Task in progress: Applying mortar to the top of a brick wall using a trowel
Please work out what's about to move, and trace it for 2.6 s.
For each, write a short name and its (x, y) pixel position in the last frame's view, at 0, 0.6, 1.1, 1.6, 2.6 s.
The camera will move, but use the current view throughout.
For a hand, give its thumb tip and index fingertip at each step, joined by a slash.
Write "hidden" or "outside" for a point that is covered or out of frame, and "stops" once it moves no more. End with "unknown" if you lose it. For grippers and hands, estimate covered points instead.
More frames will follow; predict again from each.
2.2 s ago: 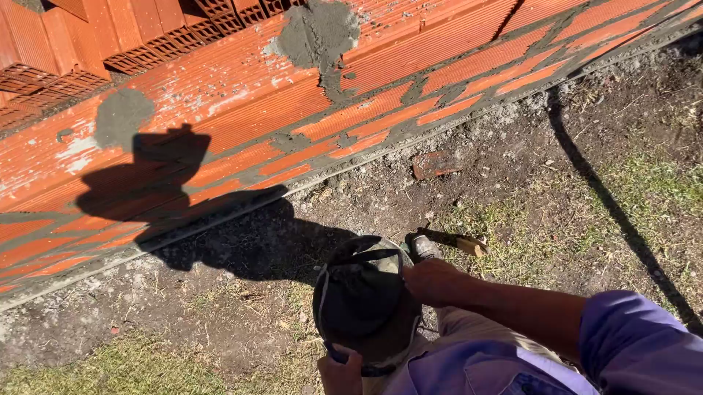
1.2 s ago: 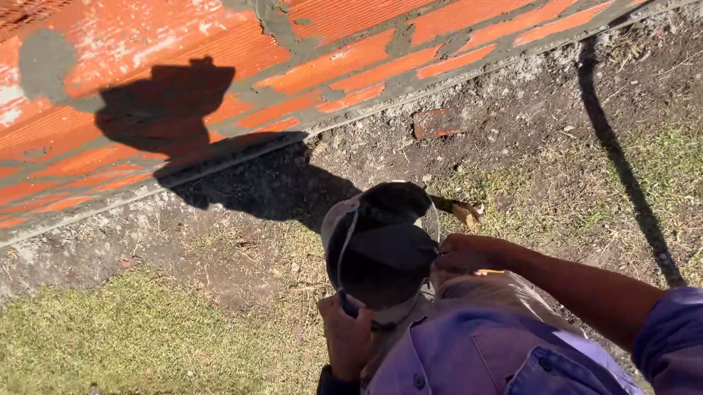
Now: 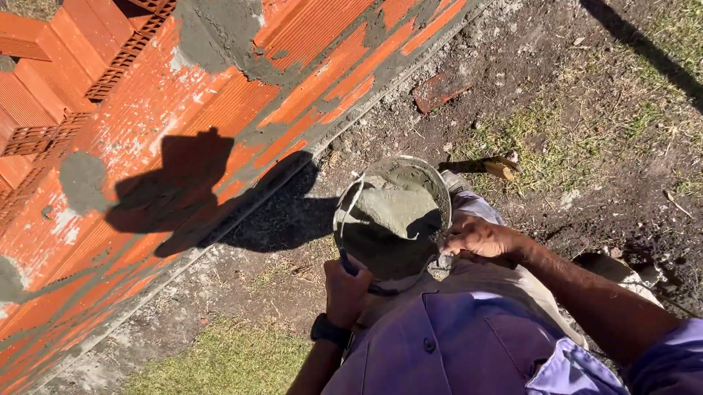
black mortar bucket: (391, 219) (390, 214) (387, 220) (391, 222) (448, 237)
steel trowel with wooden handle: (411, 216) (422, 198) (429, 215) (415, 225) (473, 215)
left hand: (358, 268)/(358, 274) (354, 253)/(348, 254) (351, 253)/(343, 256) (354, 270)/(354, 273) (429, 296)/(425, 297)
right hand: (451, 247)/(440, 250) (441, 254)/(447, 248) (456, 248)/(457, 260) (456, 240)/(464, 235) (518, 217)/(529, 224)

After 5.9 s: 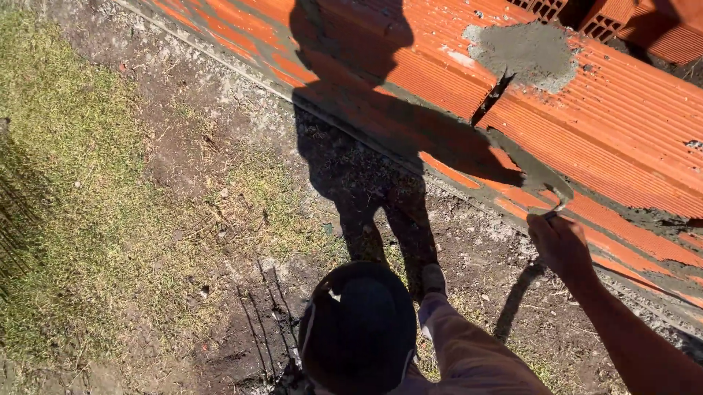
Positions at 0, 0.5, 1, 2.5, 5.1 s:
black mortar bucket: hidden (371, 338) (364, 362) (422, 351) hidden
steel trowel with wooden handle: (544, 183) (423, 322) (386, 390) (459, 326) (472, 151)
right hand: (530, 220)/(539, 246) (456, 333)/(472, 335) outside (491, 349)/(500, 342) (512, 182)/(539, 205)

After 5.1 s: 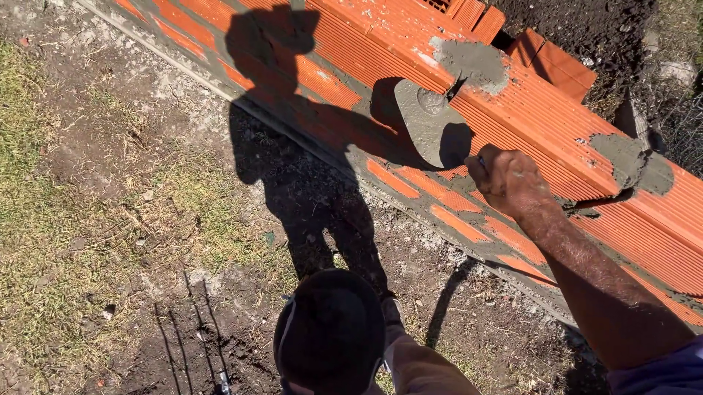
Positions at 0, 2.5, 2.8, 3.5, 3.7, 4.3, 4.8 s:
black mortar bucket: hidden hidden (346, 327) (379, 324) (391, 335) (400, 337) (410, 334)
steel trowel with wooden handle: (442, 136) (515, 163) (532, 117) (500, 284) (440, 311) (434, 319) (443, 296)
right hand: (472, 162)/(493, 181) (502, 212)/(491, 226) (519, 173)/(527, 173) (479, 319)/(487, 343) (461, 360)/(463, 365) (457, 317)/(463, 321) (475, 313)/(487, 312)

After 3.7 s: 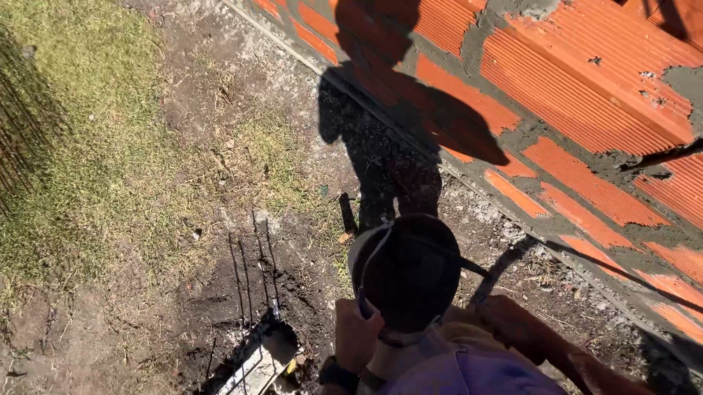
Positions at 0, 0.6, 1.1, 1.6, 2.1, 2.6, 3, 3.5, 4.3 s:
black mortar bucket: (404, 272) (409, 272) (420, 271) (415, 288) (405, 299) (425, 311) (445, 319) (457, 326) (464, 330)
steel trowel with wooden handle: (467, 267) (455, 269) (463, 243) (536, 274) (584, 239) (542, 306) (653, 264) (678, 194) (668, 217)
left hand: (373, 308)/(369, 314) (389, 331)/(386, 329) (394, 328)/(387, 328) (377, 312)/(373, 321) (360, 298)/(359, 311) (389, 341)/(383, 355) (414, 357)/(410, 360) (435, 370)/(427, 371) (439, 364)/(434, 373)
right hand: (479, 315)/(481, 322) (480, 272)/(487, 277) (495, 265)/(509, 267) (574, 315)/(580, 324) (623, 267)/(611, 276) (574, 338)/(583, 350) (646, 317)/(662, 345) (662, 247)/(653, 262) (646, 253)/(638, 277)

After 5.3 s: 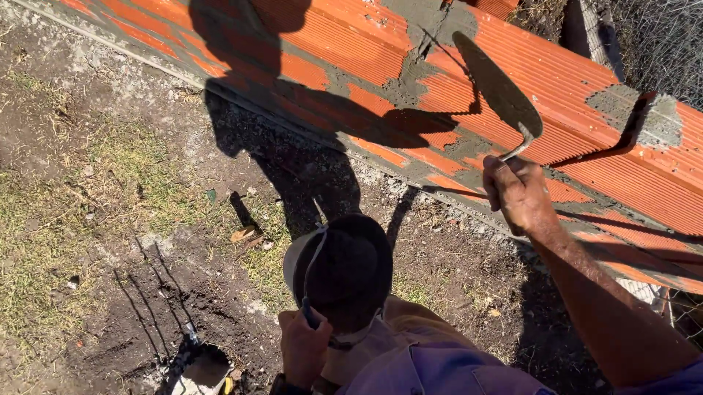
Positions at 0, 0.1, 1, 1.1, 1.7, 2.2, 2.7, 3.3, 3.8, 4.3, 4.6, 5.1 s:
black mortar bucket: (338, 274) (339, 268) (343, 268) (344, 264) (340, 260) (322, 268) (305, 273) (325, 279) (374, 308) (382, 302) (375, 298) (399, 298)
steel trowel with wooden handle: (511, 104) (503, 133) (386, 242) (388, 243) (423, 140) (511, 9) (498, 83) (403, 265) (432, 188) (411, 124) (437, 117) (458, 266)
left hand: (324, 323)/(320, 323) (321, 312)/(319, 320) (329, 329)/(327, 328) (327, 328)/(325, 326) (314, 311)/(311, 306) (293, 300)/(290, 305) (282, 296)/(281, 303) (298, 313)/(295, 320) (338, 361)/(338, 374) (361, 351)/(355, 351) (353, 340)/(352, 347) (380, 352)/(369, 349)
right hand: (490, 158)/(489, 198) (497, 201)/(487, 212) (415, 259)/(426, 254) (419, 261)/(428, 258) (466, 188)/(460, 208) (540, 60)/(543, 102) (537, 115)/(549, 130) (435, 293)/(442, 306) (456, 207)/(468, 207) (436, 141)/(452, 132) (474, 144)/(495, 139) (492, 288)/(496, 305)

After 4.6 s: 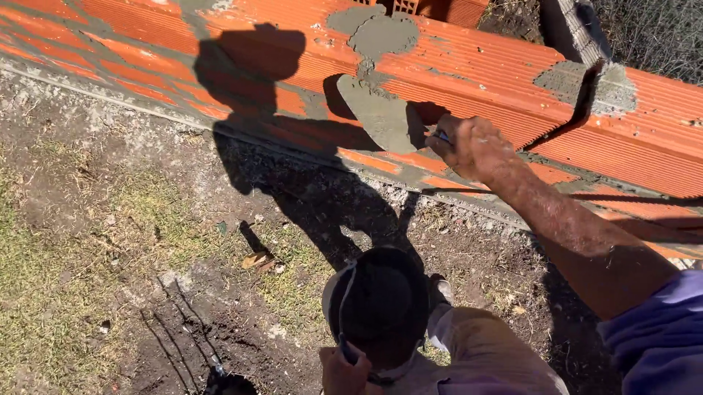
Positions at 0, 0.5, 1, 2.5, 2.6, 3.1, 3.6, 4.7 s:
black mortar bucket: (376, 305) (400, 302) (461, 316) (502, 295) (500, 290) (473, 284) (449, 287) (469, 295)
steel trowel with wooden handle: (392, 121) (442, 261) (496, 312) (536, 269) (544, 267) (588, 187) (656, 141) (642, 222)
left hand: (358, 349)/(358, 356) (386, 358)/(375, 357) (442, 369)/(437, 372) (484, 358)/(483, 354) (479, 353)/(480, 349) (452, 340)/(452, 343) (426, 332)/(422, 340) (454, 342)/(449, 347)
right hand: (431, 140)/(449, 132) (479, 279)/(486, 295) (529, 321)/(534, 319) (572, 287)/(584, 283) (584, 289)/(598, 287) (641, 238)/(640, 247) outside (693, 268)/outside

